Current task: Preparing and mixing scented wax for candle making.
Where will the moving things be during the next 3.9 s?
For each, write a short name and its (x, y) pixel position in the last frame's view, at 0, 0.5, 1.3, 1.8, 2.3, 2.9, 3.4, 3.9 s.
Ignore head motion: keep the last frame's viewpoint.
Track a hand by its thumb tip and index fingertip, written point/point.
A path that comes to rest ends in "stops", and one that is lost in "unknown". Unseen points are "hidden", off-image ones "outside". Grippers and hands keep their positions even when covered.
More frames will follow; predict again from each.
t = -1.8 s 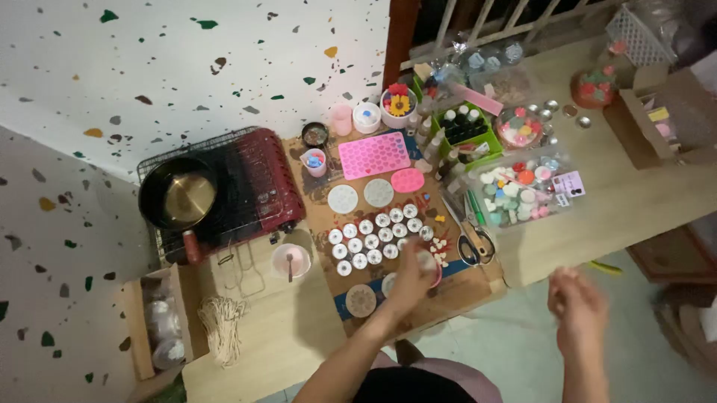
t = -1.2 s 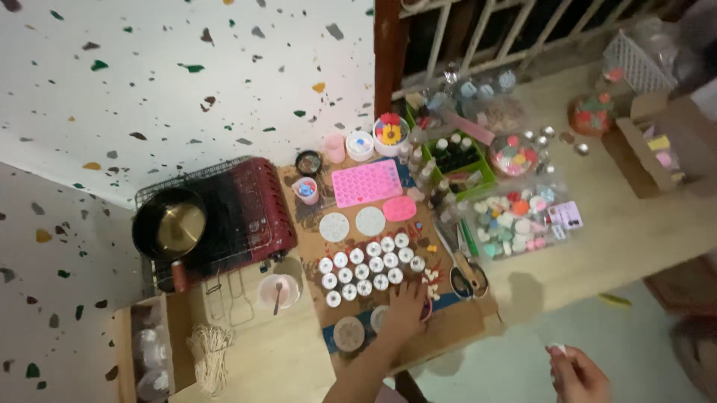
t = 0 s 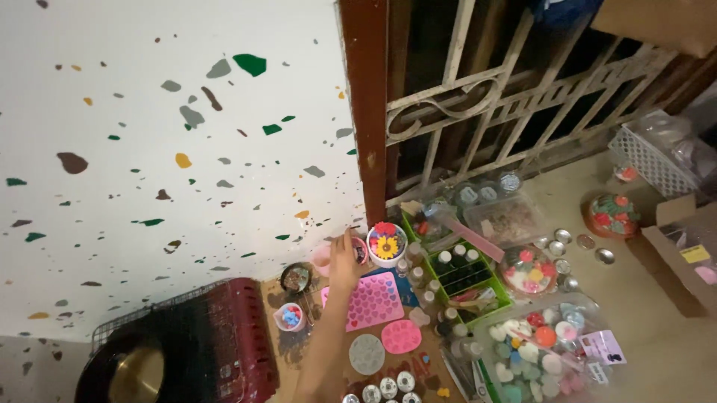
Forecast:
left hand: (369, 269)/(349, 228) (484, 307)/(472, 278) outside outside outside outside outside outside

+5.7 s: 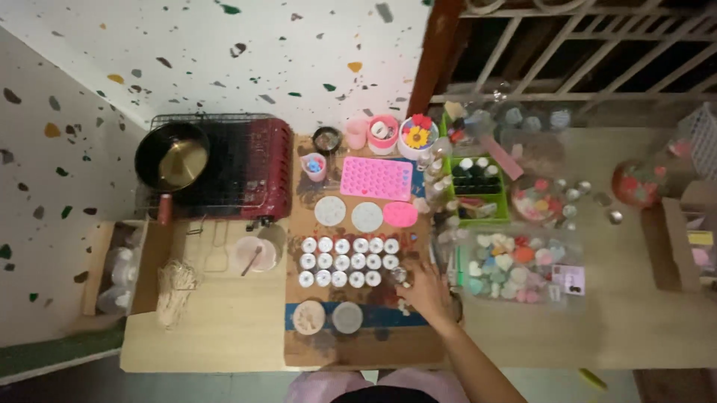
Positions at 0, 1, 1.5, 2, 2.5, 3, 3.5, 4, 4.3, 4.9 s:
silver tealight cup: (399, 274) (297, 297) (293, 295) stops
round beige silicone mold: (309, 317) (309, 317) (309, 317) (309, 317) (309, 329) (322, 328) (327, 323) stops
round white silicone mold: (347, 317) (347, 317) (347, 317) (347, 317) (349, 319) (358, 326) (359, 318) (361, 324) (363, 325) (357, 324)
left hand: (357, 378)/(345, 373) (329, 349)/(319, 311) (307, 300)/(301, 279) (308, 299)/(305, 278) (319, 331)/(305, 305) (329, 345)/(325, 311) (332, 344)/(331, 301) stops
right hand: (391, 287)/(405, 266) (315, 308)/(334, 296) (319, 314)/(329, 305) (334, 317)/(332, 308) (364, 323)/(379, 319) (381, 328)/(387, 327) (371, 321)/(383, 295) (384, 325)/(387, 313) (385, 326)/(390, 315) (361, 329)/(376, 305)

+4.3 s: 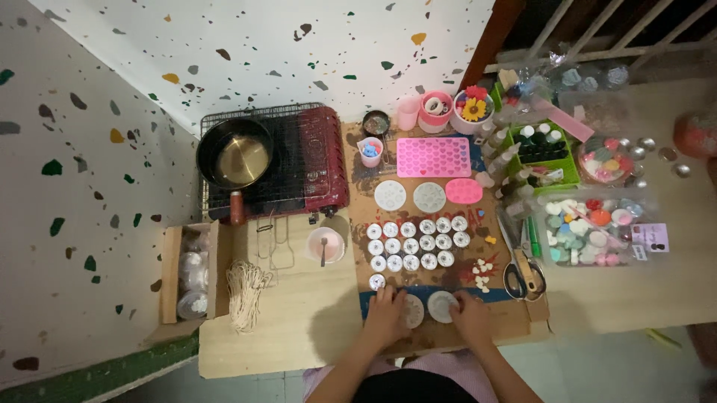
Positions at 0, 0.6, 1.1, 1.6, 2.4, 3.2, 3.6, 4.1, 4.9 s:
silver tealight cup: (462, 238) (462, 238) (462, 238) (462, 238) (397, 281) (396, 270) stops
left hand: (407, 330)/(404, 290) (409, 328)/(402, 290) (409, 329)/(406, 292) (408, 326)/(405, 290) (388, 306)/(374, 287) (374, 300)/(361, 273) (371, 289)/(359, 273) (360, 296)/(361, 290) (305, 290)/(310, 281)
right hand: (451, 308)/(455, 297) (429, 313)/(442, 288) (429, 314)/(446, 290) (467, 253)/(473, 242) (412, 295)/(407, 292) (394, 285)/(388, 283) (408, 285)/(408, 285) (409, 292)/(404, 283) (255, 202)/(261, 207)

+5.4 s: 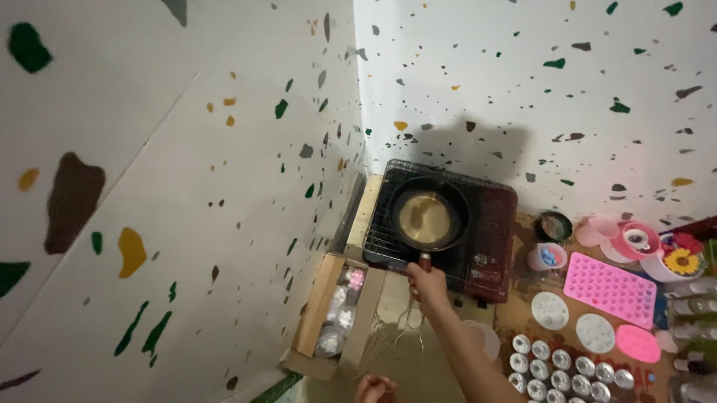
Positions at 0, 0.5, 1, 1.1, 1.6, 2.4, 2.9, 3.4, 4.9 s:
black saucepan with wooden handle: (428, 215) (425, 222) (425, 222) (425, 222) (426, 214) (422, 214) (425, 215) (426, 218) (474, 254)
small metal spoon: hidden (461, 361) (475, 292) (479, 276) (429, 218) hidden hidden hidden (454, 346)
left hand: (380, 386)/(383, 384) (366, 375)/(375, 368) (405, 305)/(399, 302) (416, 297)/(402, 310) (424, 291)/(418, 290) (418, 291)/(414, 296) (415, 298)/(411, 299) (410, 318)/(407, 317) (384, 359)/(389, 349)
right hand: (411, 267)/(412, 275) (474, 339)/(474, 323) (496, 328)/(496, 333) (502, 288)/(501, 283) (435, 220)/(435, 217) (428, 225)/(431, 226) (430, 233)/(426, 223) (532, 312)/(529, 326) (477, 321)/(476, 323)

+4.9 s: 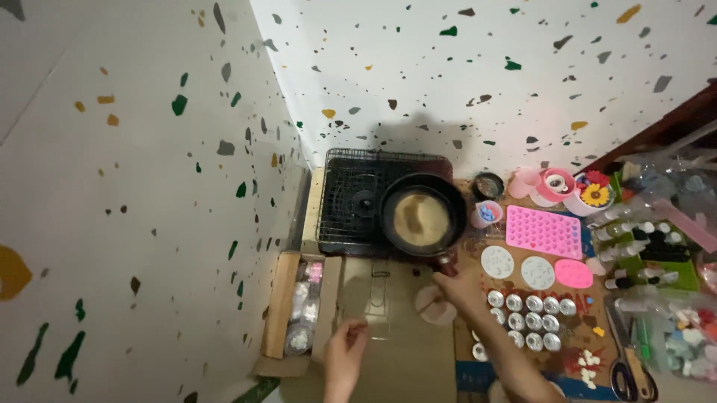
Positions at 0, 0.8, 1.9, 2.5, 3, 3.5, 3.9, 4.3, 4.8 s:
black saucepan with wooden handle: (423, 215) (476, 267) (481, 273) (483, 275) (477, 245) (398, 205) (373, 188) stops
left hand: (363, 337)/(366, 326) (382, 342)/(383, 334) (382, 352)/(382, 345) (384, 354)/(384, 347) (375, 341)/(376, 336) (385, 345)/(387, 338) (398, 345)/(400, 344) (424, 361)/(426, 355) (443, 327)/(431, 291)
right hand: (440, 276)/(441, 278) (491, 334)/(501, 340) (499, 338)/(509, 344) (503, 345)/(505, 352) (499, 317)/(489, 293) (425, 261)/(427, 267) (392, 240)/(400, 246) (423, 253)/(427, 259) (455, 314)/(452, 302)

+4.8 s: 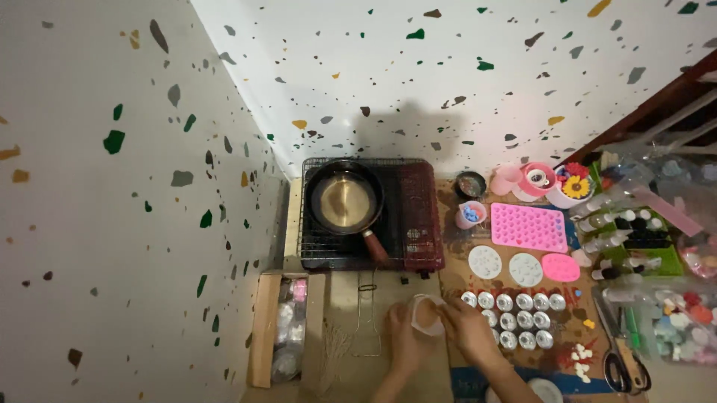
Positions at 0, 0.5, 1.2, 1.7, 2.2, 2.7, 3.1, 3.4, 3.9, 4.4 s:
small metal spoon: hidden hidden hidden (446, 289) (633, 221) (593, 244) (613, 335) hidden hidden hidden
translucent measuring cup: (428, 316) (429, 315) (424, 311) (435, 294) (590, 262) (598, 281) (570, 326) (558, 344) (549, 354) (546, 359)
left hand: (433, 333)/(417, 298) (431, 319)/(426, 297) (437, 330)/(412, 289) (442, 328)/(410, 286) (588, 287)/(555, 237) (570, 285)/(597, 260) (549, 311)/(573, 299) (531, 317)/(566, 313) (528, 336)/(554, 334) (520, 332)/(548, 330)
right hand: (441, 319)/(438, 307) (436, 319)/(438, 307) (440, 321)/(439, 313) (470, 307)/(468, 294) (677, 277)/(678, 259) outside (701, 347)/(679, 321) outside/(642, 387) outside outside

